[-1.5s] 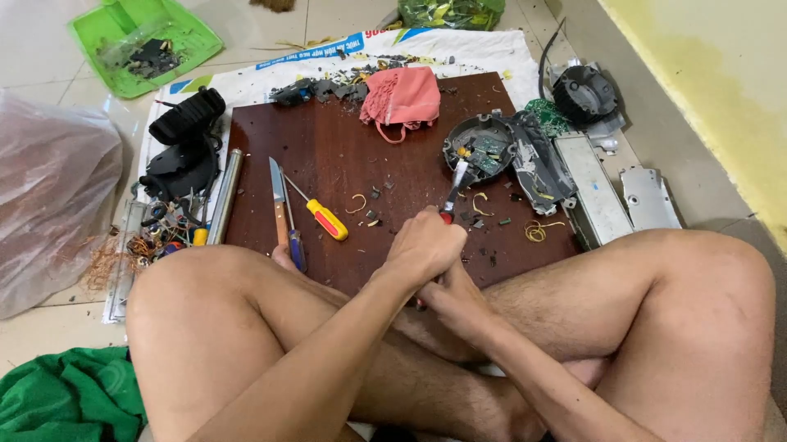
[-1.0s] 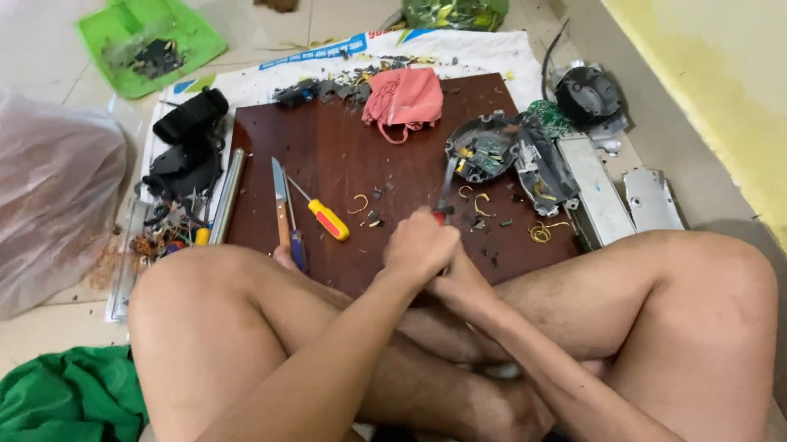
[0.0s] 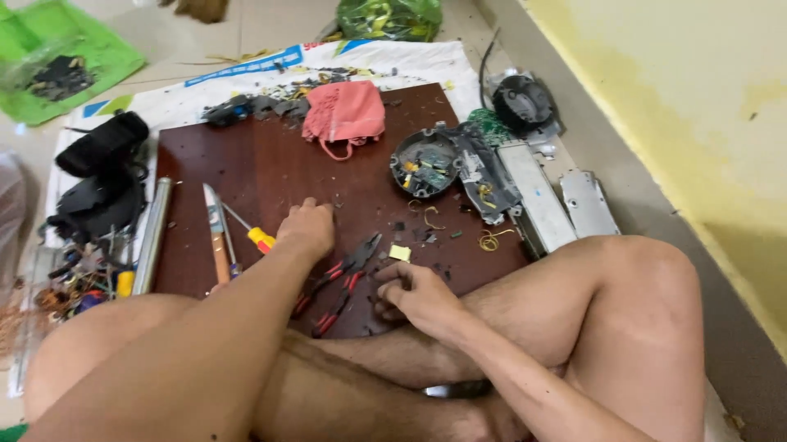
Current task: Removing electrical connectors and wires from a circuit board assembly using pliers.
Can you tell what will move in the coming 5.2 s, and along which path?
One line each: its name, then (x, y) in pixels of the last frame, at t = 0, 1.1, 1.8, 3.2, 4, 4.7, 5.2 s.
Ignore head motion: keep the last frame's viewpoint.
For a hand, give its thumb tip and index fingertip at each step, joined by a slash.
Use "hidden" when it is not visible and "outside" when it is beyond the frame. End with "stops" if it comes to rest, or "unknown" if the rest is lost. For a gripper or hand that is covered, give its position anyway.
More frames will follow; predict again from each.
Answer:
small black transformer with copper coil: hidden (377, 264) (391, 279) (393, 275) (397, 271) (392, 282) (396, 281)
curved yellow wire piece: (430, 217) (430, 231) (461, 264) stops
left hand: (326, 233)/(324, 216) (366, 254)/(380, 256) (385, 273)/(389, 259) (388, 270)/(389, 265) (392, 270)/(388, 259) (396, 287)/(393, 265) (400, 285)/(397, 268)
right hand: (382, 291)/(374, 280) (416, 257)/(434, 225) (398, 287)/(392, 267) (403, 290)/(396, 266) (402, 287)/(409, 267) (403, 286)/(399, 279) (406, 281)/(408, 280)

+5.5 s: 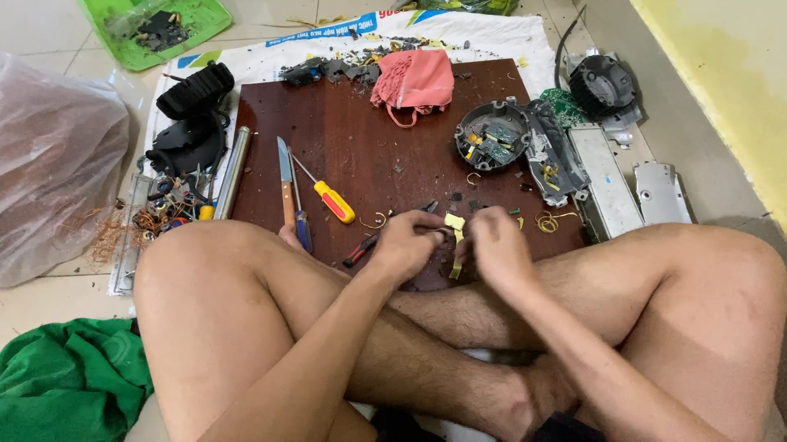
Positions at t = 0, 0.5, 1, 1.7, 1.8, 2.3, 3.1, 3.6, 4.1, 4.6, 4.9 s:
small black transformer with copper coil: (443, 233) (447, 233) (450, 252) (442, 237) (445, 237) (461, 238) (457, 238) hidden hidden hidden hidden
thin copper wire strand: hidden hidden hidden (492, 215) (485, 218) (468, 231) (460, 233) hidden hidden hidden hidden
left hand: (438, 240)/(441, 225) (443, 237)/(441, 221) (449, 261)/(452, 250) (433, 234)/(434, 232) (425, 235)/(430, 230) (457, 247)/(455, 235) (453, 248)/(450, 243) (230, 155)/(248, 156) (323, 200)/(320, 205) (304, 193)/(291, 190) (288, 195)/(277, 195)
right hand: (469, 226)/(464, 229) (455, 242)/(460, 229) (463, 243)/(458, 244) (516, 207)/(517, 209) (508, 208)/(510, 208) (473, 224)/(474, 222) (460, 229)/(457, 229) (459, 235)/(457, 237) (450, 245)/(447, 241) stops

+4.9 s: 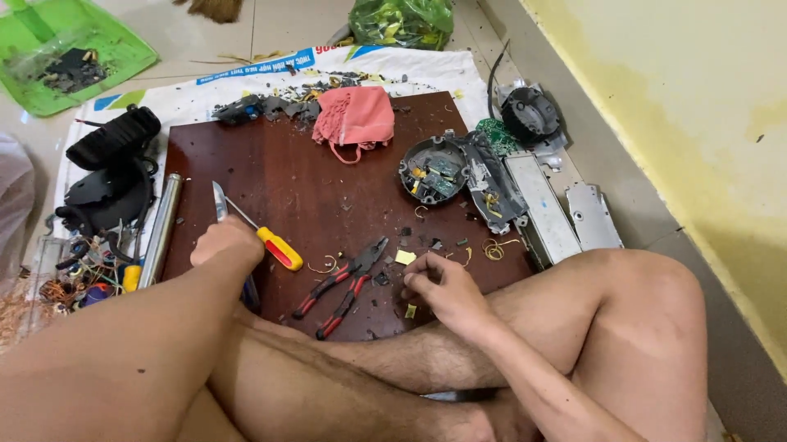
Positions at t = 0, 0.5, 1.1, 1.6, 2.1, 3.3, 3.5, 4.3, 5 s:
small black transformer with copper coil: hidden hidden hidden hidden hidden (404, 275) (406, 268) (405, 270) (417, 260)
left hand: (244, 241)/(233, 240) (142, 216)/(140, 207) (90, 222)/(107, 215) (227, 238)/(219, 228) (230, 242)/(218, 244) (405, 274)/(396, 275) (397, 274)/(397, 264) (396, 281)/(402, 278) (404, 284)/(405, 266)
right hand: (409, 279)/(403, 277) (414, 273)/(410, 271) (412, 276)/(408, 273) (392, 277)/(389, 274) (397, 275)/(394, 274) (404, 289)/(403, 277) (407, 282)/(402, 272) (404, 285)/(399, 267) (426, 261)/(423, 246)

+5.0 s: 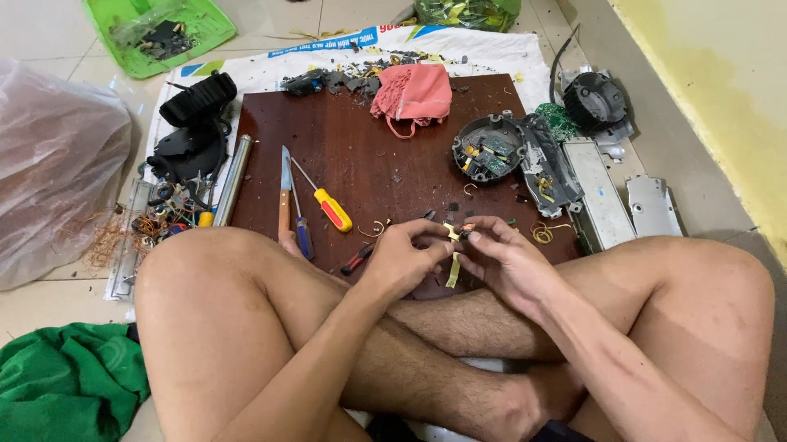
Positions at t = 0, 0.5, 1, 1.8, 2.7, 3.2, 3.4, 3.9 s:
small black transformer with copper coil: (464, 232) (456, 241) (449, 242) (462, 233) (438, 247) (447, 250) stops
left hand: (449, 253)/(449, 237) (452, 245)/(449, 247) (443, 248)/(443, 253) (442, 252)/(442, 239) (431, 257)/(427, 256) (442, 271)/(440, 252) (444, 273)/(445, 253) (436, 268)/(444, 252)
right hand: (472, 234)/(470, 219) (457, 246)/(454, 229) (455, 248)/(451, 231) (474, 234)/(467, 227) (440, 256)/(439, 263) (455, 255)/(440, 253) (454, 258)/(442, 252) (447, 263)/(443, 256)

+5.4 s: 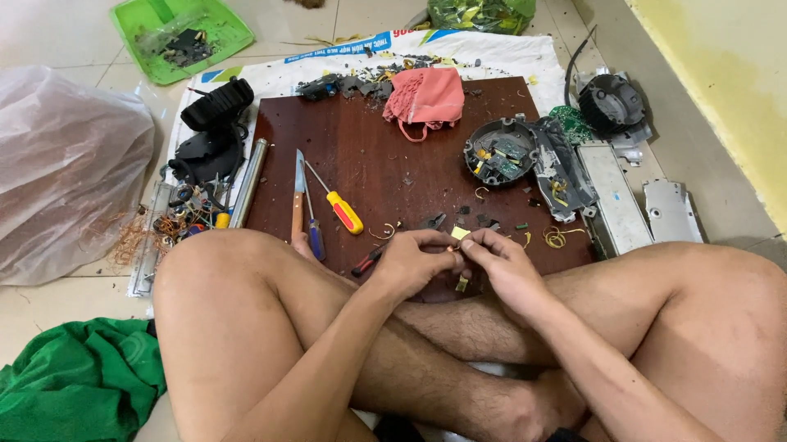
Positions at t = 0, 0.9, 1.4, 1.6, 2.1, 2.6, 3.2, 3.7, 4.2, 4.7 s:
small black transformer with copper coil: (457, 247) (462, 245) (445, 234) (447, 237) (447, 240) (455, 247) (438, 236) (446, 242) (451, 236) (454, 235)
left hand: (465, 264)/(460, 246) (454, 243)/(452, 236) (431, 228)/(437, 235) (435, 228)/(438, 238) (439, 233)/(432, 235) (454, 242)/(449, 250) (435, 224)/(433, 238) (447, 230)/(444, 241) stops
right hand: (467, 240)/(462, 246) (474, 236)/(469, 239) (458, 248)/(462, 234) (449, 254)/(459, 238) (454, 252)/(453, 243) (452, 261)/(457, 262) (460, 259)/(460, 255) (448, 256)/(450, 246) (459, 241)/(456, 244) (467, 236)/(463, 243)

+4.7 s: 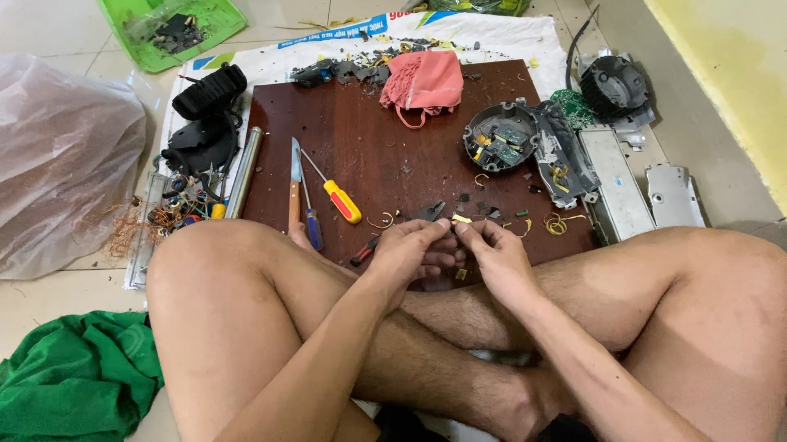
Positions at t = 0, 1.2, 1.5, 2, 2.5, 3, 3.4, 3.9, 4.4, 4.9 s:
left hand: (445, 223)/(444, 234) (451, 231)/(455, 243) (455, 232)/(457, 242) (447, 231)/(447, 240) (451, 234)/(445, 226) (446, 230)/(445, 229) (447, 233)/(450, 228) (446, 234)/(443, 225) (446, 233)/(444, 236) (452, 237)/(441, 235)
right hand: (465, 227)/(462, 235) (468, 229)/(461, 221) (472, 225)/(466, 222) (465, 235)/(461, 223) (471, 221)/(467, 226) (465, 232)/(462, 226) (462, 238)/(461, 225) (463, 239)/(458, 219) (464, 236)/(465, 218) (458, 237)/(456, 240)

